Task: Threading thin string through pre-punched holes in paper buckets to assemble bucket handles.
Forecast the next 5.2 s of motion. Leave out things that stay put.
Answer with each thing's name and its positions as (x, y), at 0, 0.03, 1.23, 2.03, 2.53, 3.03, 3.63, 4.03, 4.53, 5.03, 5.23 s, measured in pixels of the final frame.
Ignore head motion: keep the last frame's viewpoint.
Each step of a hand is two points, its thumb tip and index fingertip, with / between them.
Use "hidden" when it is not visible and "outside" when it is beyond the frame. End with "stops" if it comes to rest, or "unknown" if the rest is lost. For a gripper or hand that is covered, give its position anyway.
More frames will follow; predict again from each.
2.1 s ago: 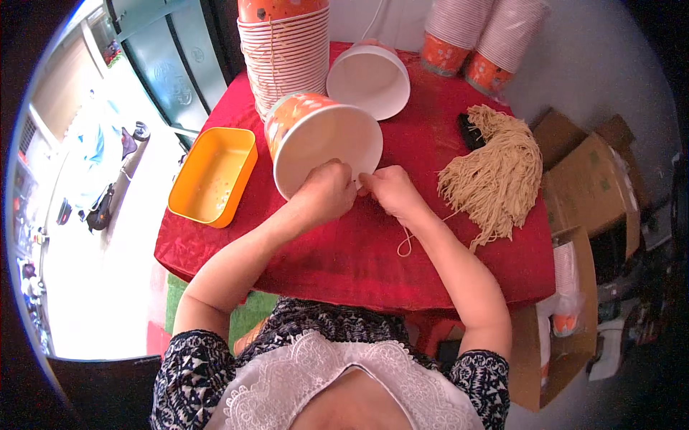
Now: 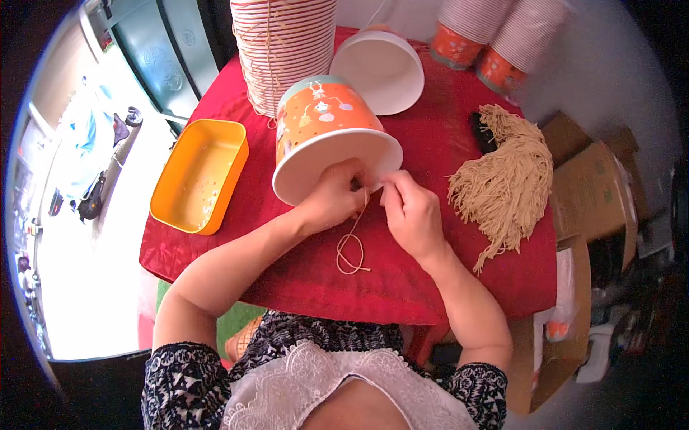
left hand: (368, 189)/(367, 182) (370, 191)/(368, 184) (366, 188)/(365, 186) (363, 182)/(362, 174) (358, 181)/(355, 171) (358, 183)/(355, 174) (357, 181)/(356, 177) (351, 174)/(347, 170) (363, 184)/(357, 191) (363, 192)/(362, 187) (363, 192)/(363, 189)
right hand: (380, 193)/(382, 195) (386, 187)/(385, 186) (388, 180)/(390, 177) (379, 180)/(376, 170) (384, 180)/(376, 163) (378, 182)/(370, 173) (376, 192)/(380, 188) (379, 200)/(376, 195) (376, 202)/(375, 196) (379, 196)/(377, 189) (380, 194)/(377, 187)

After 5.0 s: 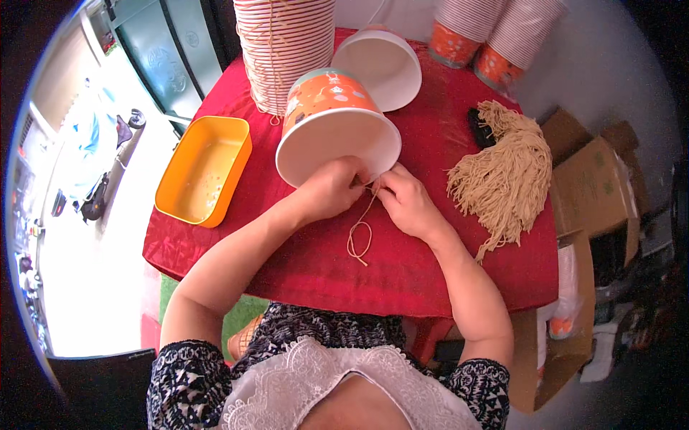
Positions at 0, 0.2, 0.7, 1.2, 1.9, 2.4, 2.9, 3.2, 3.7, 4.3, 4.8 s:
thin beige string: (358, 223) (358, 222) (359, 220) (359, 221) (362, 221) (365, 220) (364, 220) (365, 220) (375, 230) stops
left hand: (363, 187)/(362, 181) (363, 187)/(363, 183) (360, 177)/(357, 179) (362, 173)/(358, 182) (368, 174)/(364, 183) (367, 175)/(363, 183) (366, 171)/(363, 180) (367, 173)/(366, 180) (368, 165)/(367, 175) (359, 163)/(365, 170) (357, 178)/(360, 174)
right hand: (379, 190)/(376, 183) (379, 188)/(376, 181) (375, 188)/(381, 188) (366, 186)/(371, 178) (443, 424)/outside outside (406, 172)/(406, 167) (378, 181)/(384, 170) (375, 177)/(377, 173) stops

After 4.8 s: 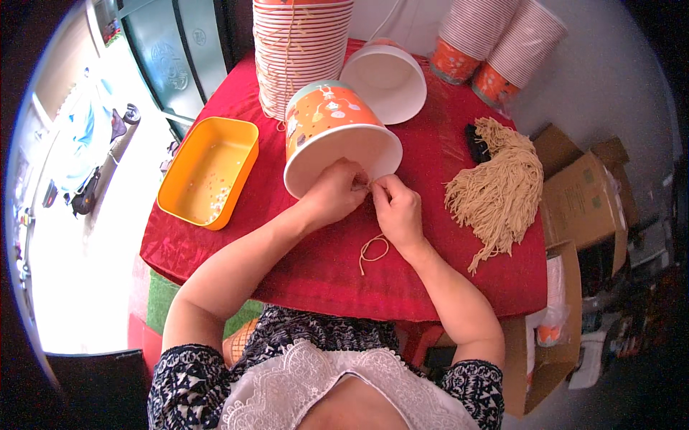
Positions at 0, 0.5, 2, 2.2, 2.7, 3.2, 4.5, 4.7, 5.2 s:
orange patterned paper bucket: (340, 135) (336, 135) (340, 136) (337, 136) (336, 137) (333, 136) (369, 230) (366, 181) (332, 190)
thin beige string: (376, 238) (376, 237) (377, 238) (375, 237) (378, 238) (379, 237) (413, 212) (452, 177) (413, 297)
left hand: (359, 188)/(362, 184) (359, 191)/(361, 188) (365, 196)/(364, 190) (367, 192)/(363, 186) (360, 184)/(355, 185) (360, 180)/(350, 184) (336, 275)/(376, 147) (345, 247)/(318, 131) (353, 249)/(261, 188)
right hand: (373, 186)/(376, 185) (373, 187)/(379, 183) (376, 185)/(373, 187) (375, 185)/(372, 187) (382, 192)/(379, 188) (387, 194)/(383, 192) (405, 166)/(395, 160) (460, 184)/(443, 167) (471, 378)/(434, 348)

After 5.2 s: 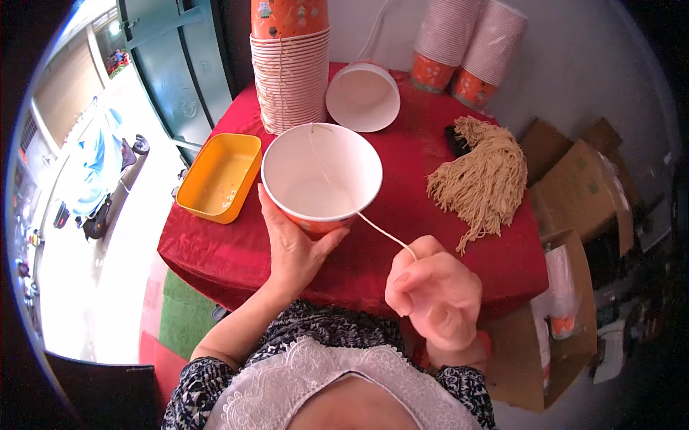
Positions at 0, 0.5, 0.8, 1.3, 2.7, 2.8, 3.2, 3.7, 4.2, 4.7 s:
thin beige string: (369, 223) (369, 201) (371, 202) (349, 199) (334, 204) (334, 206) (341, 212) (344, 209) (346, 210) (358, 211)
left hand: (343, 231)/(263, 179) (345, 275)/(340, 258) (371, 272)/(368, 261) (351, 278)/(348, 271) (335, 255)/(320, 250) (337, 253)/(322, 250) (329, 233)/(326, 232) (320, 189)/(318, 187) (325, 211)/(330, 207) (334, 221)/(342, 215)
right hand: (437, 303)/(399, 277) (465, 227)/(432, 231) (458, 230)/(425, 234) (368, 257)/(365, 239) (346, 256)/(351, 259) (345, 256)/(351, 258) (358, 242)/(362, 237) (355, 247)/(360, 243) (356, 240)/(357, 241) (350, 234)/(354, 236)

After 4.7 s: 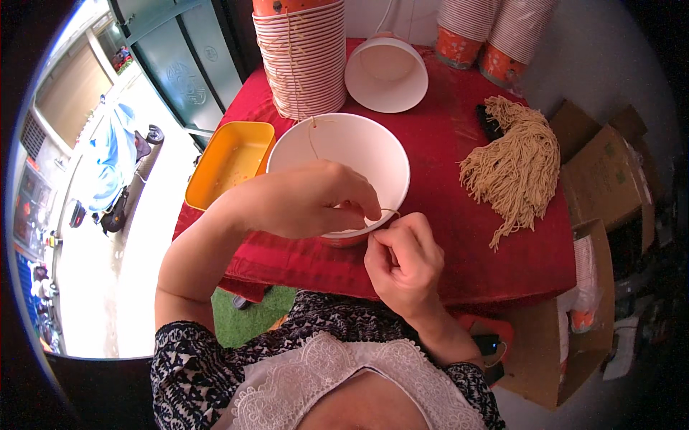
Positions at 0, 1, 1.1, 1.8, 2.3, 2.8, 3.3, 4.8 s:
orange patterned paper bucket: (339, 178) (325, 123) (329, 118) (350, 133) (338, 136) (335, 139) (334, 140) (330, 140)
thin beige string: (386, 210) (315, 127) (315, 126) (348, 155) (338, 164) (341, 214) (311, 229) (310, 230)
left hand: (359, 223)/(368, 215) (350, 187)/(336, 192) (355, 181)/(340, 185) (363, 190)/(358, 188) stops
right hand: (377, 235)/(381, 239) (383, 185)/(387, 185) (382, 176)/(385, 176) (380, 196)/(379, 191) (386, 190)/(380, 180) (342, 256)/(323, 243) (383, 184)/(379, 173) (375, 181)/(375, 174)

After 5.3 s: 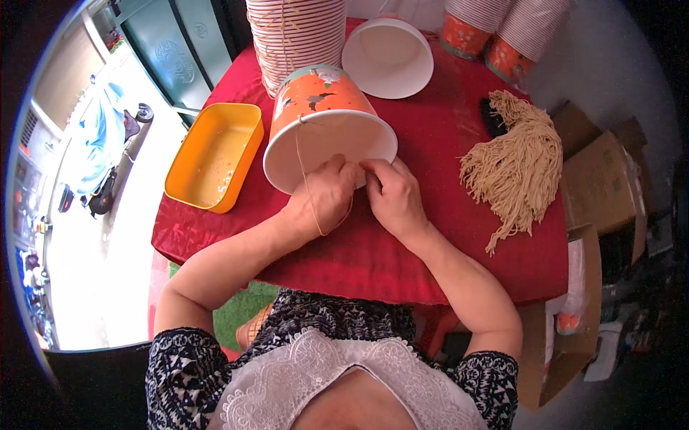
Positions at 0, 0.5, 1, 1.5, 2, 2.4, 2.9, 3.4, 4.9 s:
thin beige string: (318, 224) (315, 224) (312, 220) (299, 215) (315, 214) (333, 214) (330, 212) (351, 203) (345, 193)
left hand: (346, 184)/(353, 171) (350, 183)/(349, 173) (348, 179)/(345, 175) (348, 179)/(345, 178) (359, 181)/(353, 178) (356, 191)/(356, 186) (357, 188)/(357, 184) (353, 182)/(352, 178) (358, 181)/(356, 178)
right hand: (372, 173)/(369, 163) (374, 177)/(364, 165) (369, 184)/(372, 179) (369, 194)/(367, 187) (371, 191)/(370, 186) (372, 189)/(370, 185) (364, 188)/(371, 174) (387, 188)/(386, 177) (571, 206)/(555, 178)

